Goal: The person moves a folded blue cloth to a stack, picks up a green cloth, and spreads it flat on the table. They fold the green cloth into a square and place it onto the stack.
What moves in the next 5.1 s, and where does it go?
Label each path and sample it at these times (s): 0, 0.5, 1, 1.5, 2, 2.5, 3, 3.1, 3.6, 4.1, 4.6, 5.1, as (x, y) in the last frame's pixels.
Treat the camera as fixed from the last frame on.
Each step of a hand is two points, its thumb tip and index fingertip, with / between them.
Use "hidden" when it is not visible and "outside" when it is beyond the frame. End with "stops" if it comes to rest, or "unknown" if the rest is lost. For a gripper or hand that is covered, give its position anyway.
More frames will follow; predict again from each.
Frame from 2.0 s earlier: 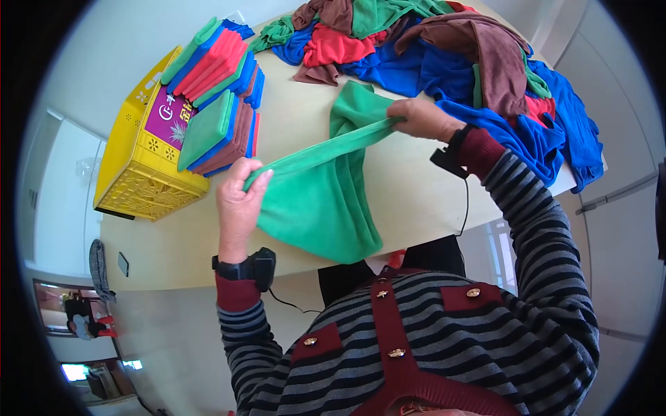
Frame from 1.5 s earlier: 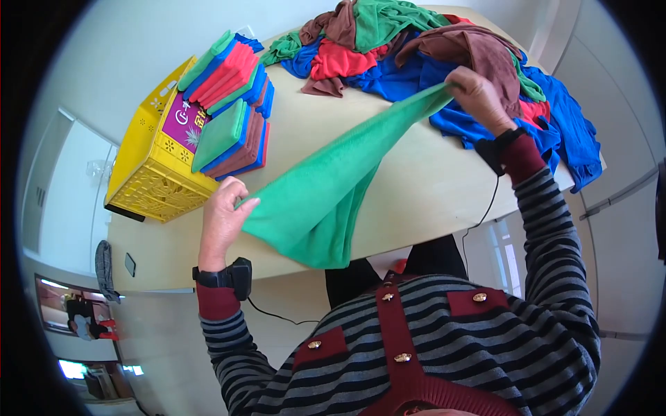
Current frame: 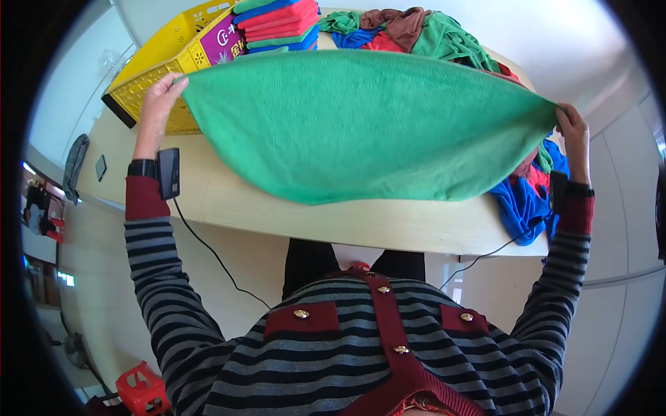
green cloth: (359, 127) (340, 103) (331, 162) (332, 157) (331, 125) (329, 170) (341, 172) (345, 180) (349, 187) (359, 195) (348, 175) (346, 177)
left hand: (186, 80)/(189, 80) (167, 142)/(172, 136) (194, 201)/(196, 197) (184, 193)/(187, 188) (142, 92)/(149, 84) (202, 120)/(205, 122) (307, 117)/(304, 123) (336, 133)/(331, 139) (352, 156)/(348, 155) (359, 168)/(360, 159) (340, 129)/(339, 125) (327, 119)/(326, 118)
right hand: (559, 108)/(553, 105) (534, 132)/(526, 129) (472, 205)/(467, 207) (486, 189)/(481, 190) (549, 95)/(540, 93) (460, 118)/(460, 124) (379, 131)/(378, 138) (362, 141)/(361, 148) (357, 158)/(354, 161) (361, 161)/(362, 165) (370, 164)/(368, 165) (396, 167)/(393, 166)

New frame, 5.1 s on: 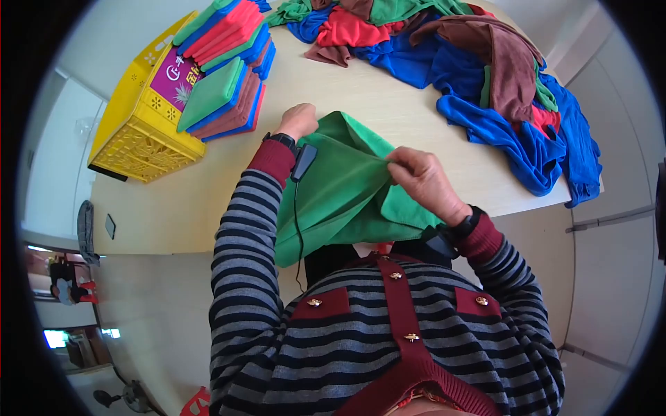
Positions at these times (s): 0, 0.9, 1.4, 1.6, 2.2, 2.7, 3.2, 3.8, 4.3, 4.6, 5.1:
green cloth: (343, 182) (380, 81) (362, 91) (386, 46) (341, 142) (327, 150) (321, 148) (311, 158) (304, 62) (319, 130) (325, 155)
left hand: (309, 121)/(308, 120) (193, 36)/(198, 35) (210, 33)/(219, 34) (210, 15)/(221, 12) (310, 225)/(311, 209) (283, 229)/(279, 226) (271, 218)/(266, 215) (151, 174)/(145, 170) (172, 111)/(164, 108) (247, 190)/(246, 186) (255, 223)/(255, 219)
right hand: (390, 169)/(388, 168) (545, 75)/(539, 73) (505, 20)/(500, 17) (562, 26)/(554, 21) (316, 223)/(313, 217) (406, 178)/(398, 173) (416, 159)/(411, 155) (465, 39)/(456, 32) (453, 10)/(449, 2) (403, 155)/(396, 152) (402, 195)/(400, 191)

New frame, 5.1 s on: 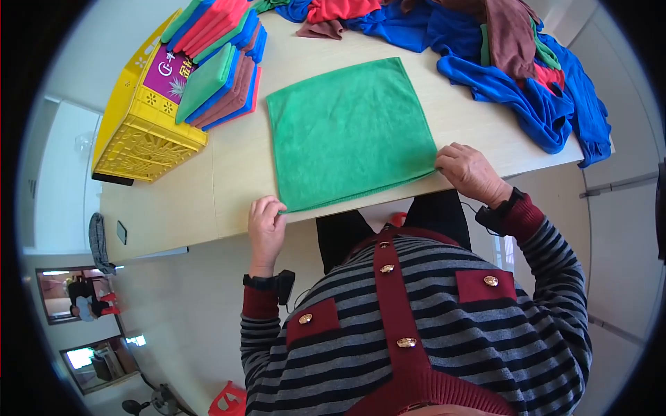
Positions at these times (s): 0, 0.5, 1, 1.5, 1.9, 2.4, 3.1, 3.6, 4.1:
left hand: (282, 214)/(281, 210) (333, 156)/(320, 132) (305, 170)/(285, 149) (327, 129)/(311, 109) (302, 125)/(283, 109) (329, 106)/(317, 83) (288, 113)/(271, 100) (336, 176)/(321, 149) (320, 211)/(306, 178)
right hand: (446, 171)/(443, 166) (366, 158)/(359, 128) (419, 141)/(414, 112) (336, 131)/(331, 104) (375, 94)/(380, 71) (334, 101)/(334, 79) (397, 79)/(403, 61) (368, 169)/(368, 135) (431, 156)/(436, 124)

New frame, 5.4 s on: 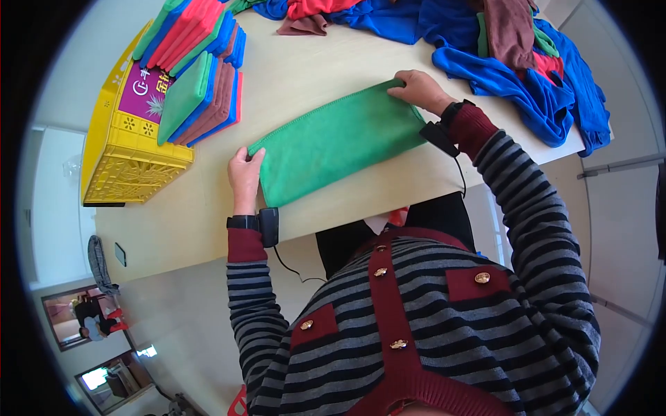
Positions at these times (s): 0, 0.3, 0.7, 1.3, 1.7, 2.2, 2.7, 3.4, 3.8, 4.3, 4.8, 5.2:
green cloth: (338, 140) (339, 140) (339, 144) (344, 149) (347, 149) (350, 151) (350, 151) (350, 152) (349, 151) (344, 150) (352, 157) (357, 157)
left hand: (262, 152)/(257, 146) (268, 177)/(249, 164) (269, 188)/(247, 173) (270, 195)/(254, 182) (280, 197)/(266, 182) (340, 202)/(340, 179) (340, 206)/(339, 185) (276, 211)/(269, 213) (282, 205)/(274, 211) (276, 204)/(273, 211) (283, 211)/(266, 204) (371, 211)/(375, 179)
right hand: (388, 93)/(394, 84) (404, 110)/(410, 102) (416, 120)/(420, 110) (422, 135)/(425, 117) (426, 134)/(424, 118) (399, 184)/(387, 158) (400, 202)/(386, 175) (437, 154)/(434, 138) (429, 157)/(420, 125) (422, 157)/(406, 147) (437, 161)/(424, 154) (444, 161)/(432, 152)

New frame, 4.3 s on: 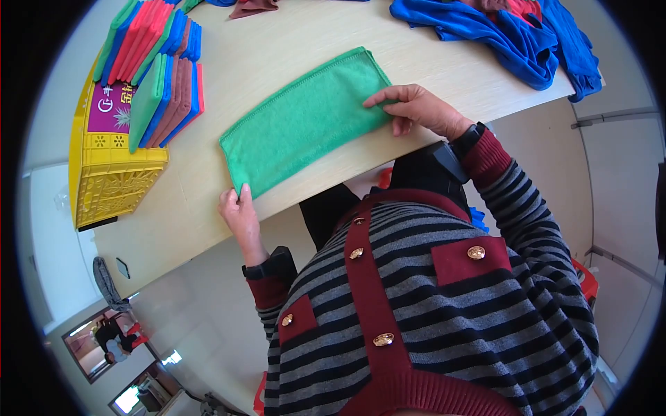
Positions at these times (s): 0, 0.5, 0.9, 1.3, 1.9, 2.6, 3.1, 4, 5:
left hand: (247, 186)/(245, 193) (252, 191)/(235, 187) (339, 176)/(336, 142) unknown
right hand: (385, 111)/(366, 103) (404, 113)/(388, 108) (412, 113)/(398, 105) (412, 110)/(400, 104) (409, 115)/(397, 105) (341, 169)/(329, 125) (388, 123)/(388, 86) (381, 110)/(375, 80) (341, 116)/(336, 83)

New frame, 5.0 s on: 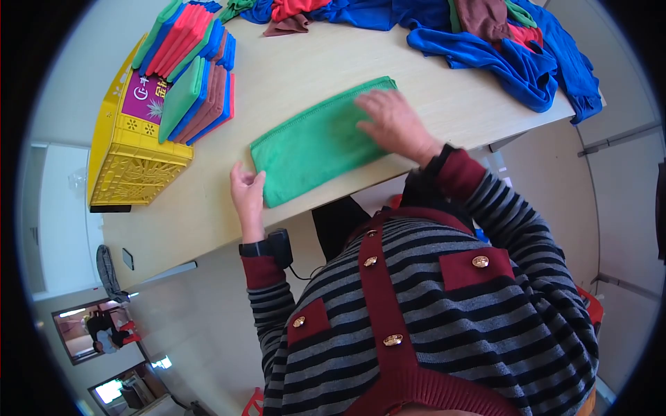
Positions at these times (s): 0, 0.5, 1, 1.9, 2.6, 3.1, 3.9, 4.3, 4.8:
green cloth: (333, 140) (337, 143) (334, 138) (340, 136) (343, 140) (339, 142) (333, 144) (303, 42) (315, 90)
left hand: (261, 170)/(248, 158) (266, 155)/(260, 145) (256, 153)/(251, 145) (283, 150)/(284, 143) (299, 161)/(306, 154) (261, 161)/(259, 153) (247, 149)/(236, 150) (172, 55)/(168, 54) (252, 166)/(251, 158)
right hand: (360, 130)/(357, 101) (381, 95)/(373, 89) (391, 86)/(386, 84) (409, 125)/(407, 122) (405, 127)/(403, 122) (417, 118)/(412, 113) (412, 88)/(408, 82) outside (406, 98)/(401, 97)

